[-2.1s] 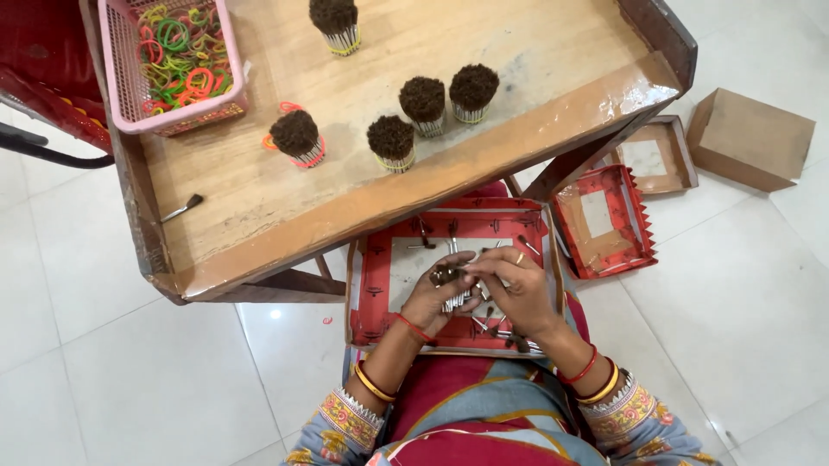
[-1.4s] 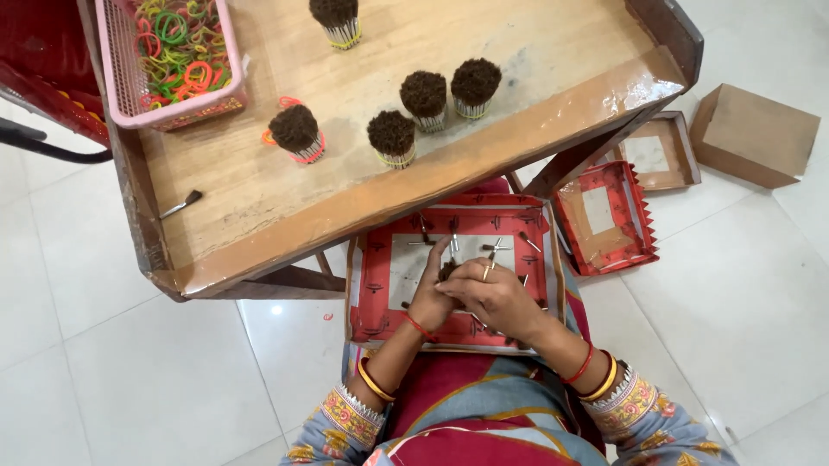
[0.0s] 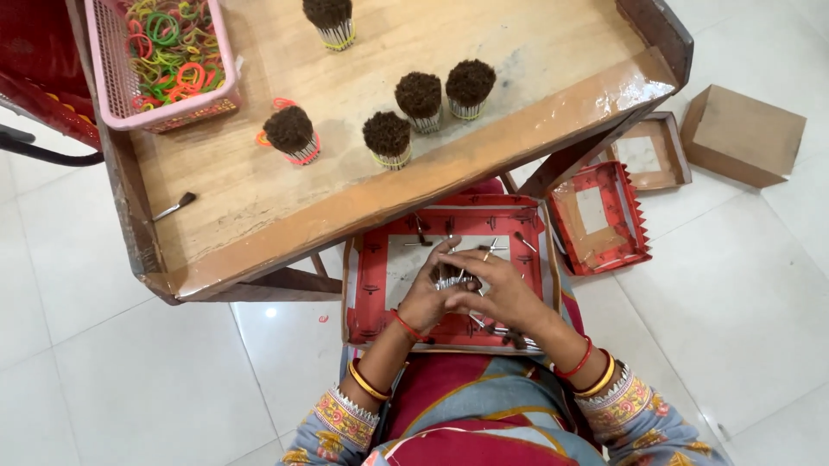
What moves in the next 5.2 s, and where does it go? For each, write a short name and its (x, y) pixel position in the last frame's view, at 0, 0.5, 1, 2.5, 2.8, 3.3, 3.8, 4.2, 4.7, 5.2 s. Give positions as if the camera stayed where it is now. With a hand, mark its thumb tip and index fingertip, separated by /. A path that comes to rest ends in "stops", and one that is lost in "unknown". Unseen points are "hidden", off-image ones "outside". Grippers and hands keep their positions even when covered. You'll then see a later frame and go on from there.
bundle of brush heads with metal ferrules: (452, 277) (446, 277) (454, 279) (421, 231) (426, 247) (440, 303) (454, 295) (465, 297) (469, 298) (515, 325)
left hand: (466, 287)/(457, 240) (462, 285)/(425, 223) (467, 281)/(462, 242) (422, 210)/(424, 202) (410, 249)/(426, 235) (431, 313)/(429, 304) (469, 297)/(473, 280) (468, 282)/(472, 271) (479, 313)/(477, 279) (518, 338)/(530, 307)
right hand: (453, 299)/(443, 259) (457, 282)/(445, 268) (463, 278)/(454, 253) (454, 247)/(444, 230) (455, 247)/(446, 237) (465, 298)/(454, 280) (448, 332)/(448, 258) (454, 320)/(451, 263) (473, 328)/(476, 244) (522, 259)/(533, 213)

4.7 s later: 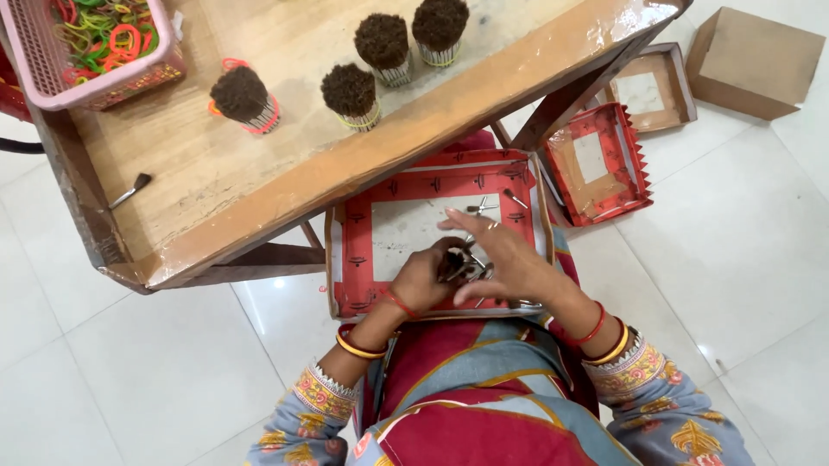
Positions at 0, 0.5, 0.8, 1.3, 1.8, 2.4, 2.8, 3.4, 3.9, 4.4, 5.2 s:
bundle of brush heads with metal ferrules: (455, 265) (503, 290) (519, 276) (444, 252) (455, 263) (434, 247) (446, 261) (430, 251) (427, 256) (413, 255) (459, 272)
left hand: (465, 281)/(462, 245) (505, 303)/(518, 271) (513, 280)/(512, 272) (450, 234)/(456, 223) (469, 250)/(471, 230) (459, 257)/(437, 202) (453, 248)/(455, 228) (439, 241)/(432, 231) (434, 244)/(427, 235) (419, 244)/(411, 235) (456, 289)/(452, 269)
right hand: (454, 297)/(453, 209) (504, 222)/(513, 172) (510, 215)/(514, 171) (466, 238)/(459, 226) (444, 299)/(428, 218) (450, 256)/(439, 241) (434, 282)/(416, 245) (455, 236)/(451, 229) (452, 207)/(452, 202) (421, 210)/(435, 202) (480, 288)/(467, 258)

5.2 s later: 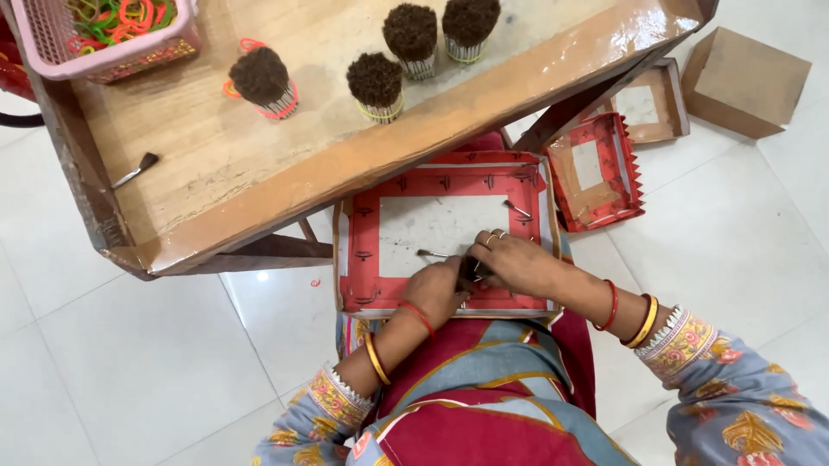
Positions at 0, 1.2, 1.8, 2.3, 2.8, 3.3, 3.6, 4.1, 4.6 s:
bundle of brush heads with metal ferrules: (468, 272) (458, 269) (452, 272) (454, 265) (444, 262) (411, 260) (412, 258) (437, 267) (411, 243)
left hand: (464, 289)/(460, 269) (463, 248)/(473, 241) (466, 261)/(470, 235) (466, 267)/(468, 229) (444, 248)/(445, 234) (421, 249)/(418, 240) (422, 254)/(413, 241) (431, 269)/(432, 259) (419, 239)/(411, 230)
right hand: (489, 289)/(477, 259) (457, 306)/(445, 213) (451, 297)/(428, 231) (452, 293)/(432, 238) (439, 291)/(424, 245) (471, 248)/(479, 233) (443, 248)/(446, 237) (463, 234)/(452, 215) (439, 233)/(424, 193)

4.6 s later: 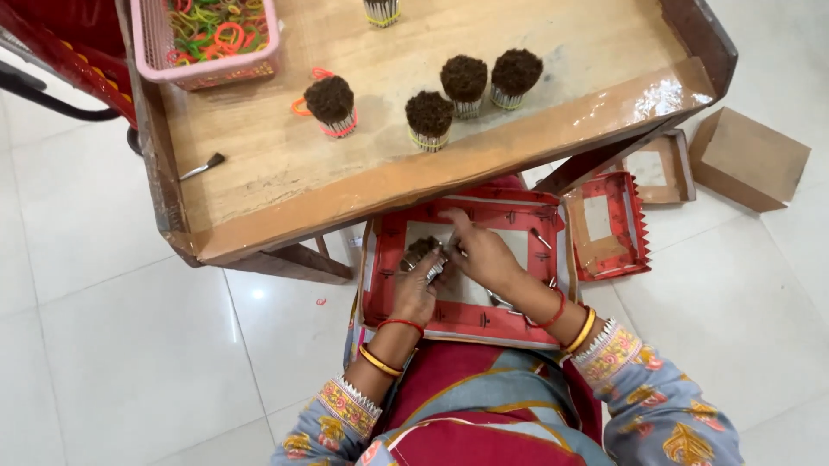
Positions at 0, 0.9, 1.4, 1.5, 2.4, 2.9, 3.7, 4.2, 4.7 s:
bundle of brush heads with metal ferrules: (426, 259) (506, 299) (503, 280) (518, 294) (474, 285) (450, 237) (481, 274) (485, 262) (483, 274)
single brush head: (540, 238) (540, 238) (540, 238) (540, 238) (540, 238) hidden hidden (512, 256) hidden
left hand: (435, 255)/(428, 246) (498, 302)/(499, 293) (501, 295)/(504, 272) (515, 304)/(524, 291) (487, 281)/(483, 263) (461, 245)/(457, 233) (492, 285)/(495, 269) (501, 272)/(496, 256) (495, 269)/(488, 255)
right hand: (456, 250)/(445, 211) (543, 276)/(530, 271) (537, 271)/(530, 261) (544, 258)/(532, 249) (462, 321)/(468, 240) (488, 249)/(485, 207) (512, 266)/(505, 248) (514, 263)/(510, 258) (518, 286)/(519, 275)

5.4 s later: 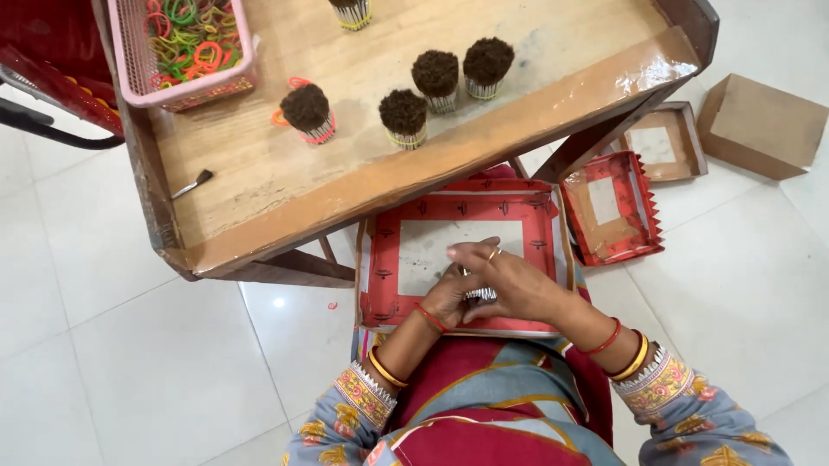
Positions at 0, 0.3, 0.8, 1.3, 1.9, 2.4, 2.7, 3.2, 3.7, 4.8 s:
bundle of brush heads with metal ferrules: (477, 285) (462, 269) (519, 277) (469, 261) (425, 237) (450, 269) (454, 275) (445, 261) (437, 259) (458, 258)
single brush head: hidden hidden hidden (515, 223) (515, 223) (515, 223) (494, 210) (453, 239) hidden hidden
left hand: (492, 276)/(496, 244) (477, 267)/(481, 249) (509, 276)/(511, 271) (479, 245)/(472, 236) (425, 218)/(421, 218) (448, 246)/(455, 246) (459, 257)/(456, 249) (447, 243)/(443, 236) (441, 243)/(432, 233) (474, 256)/(470, 231)
right hand: (467, 311)/(456, 242) (497, 273)/(486, 238) (533, 280)/(531, 270) (489, 257)/(490, 245) (464, 328)/(456, 319) (480, 265)/(457, 259) (483, 218)/(509, 219) (463, 246)/(467, 242) (463, 237)/(469, 220) (468, 249)/(463, 235)

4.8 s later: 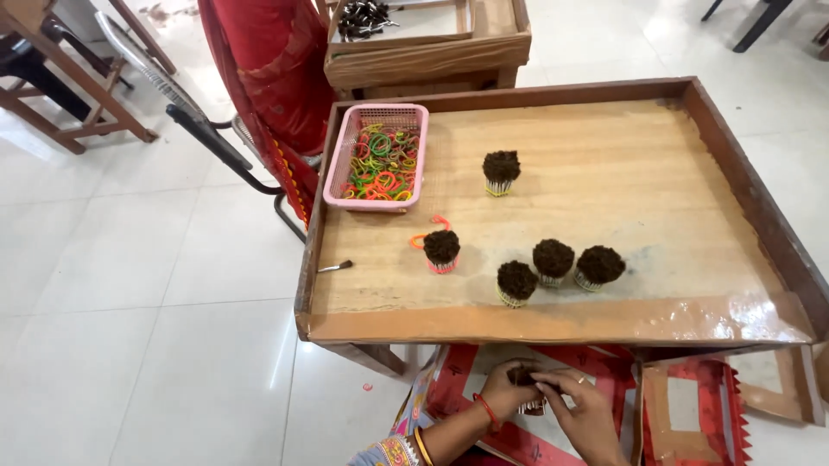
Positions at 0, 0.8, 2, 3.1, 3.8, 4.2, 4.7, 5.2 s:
bundle of brush heads with metal ferrules: (526, 390) (522, 378) (536, 396) (536, 390) (558, 398) (550, 389) (564, 385) (566, 370)
left hand: (542, 392)/(544, 365) (526, 362)/(530, 355) (548, 400)/(555, 367) (549, 402)/(559, 373) (545, 383)/(564, 371) (539, 359)/(555, 369) (367, 153)/(370, 153) (433, 185)/(432, 167)
right hand: (541, 387)/(540, 371) (541, 369)/(550, 346) (526, 416)/(526, 344) (533, 415)/(522, 342) (547, 379)/(553, 378) (538, 382)/(544, 375) (573, 365)/(566, 373) (576, 349)/(565, 355)

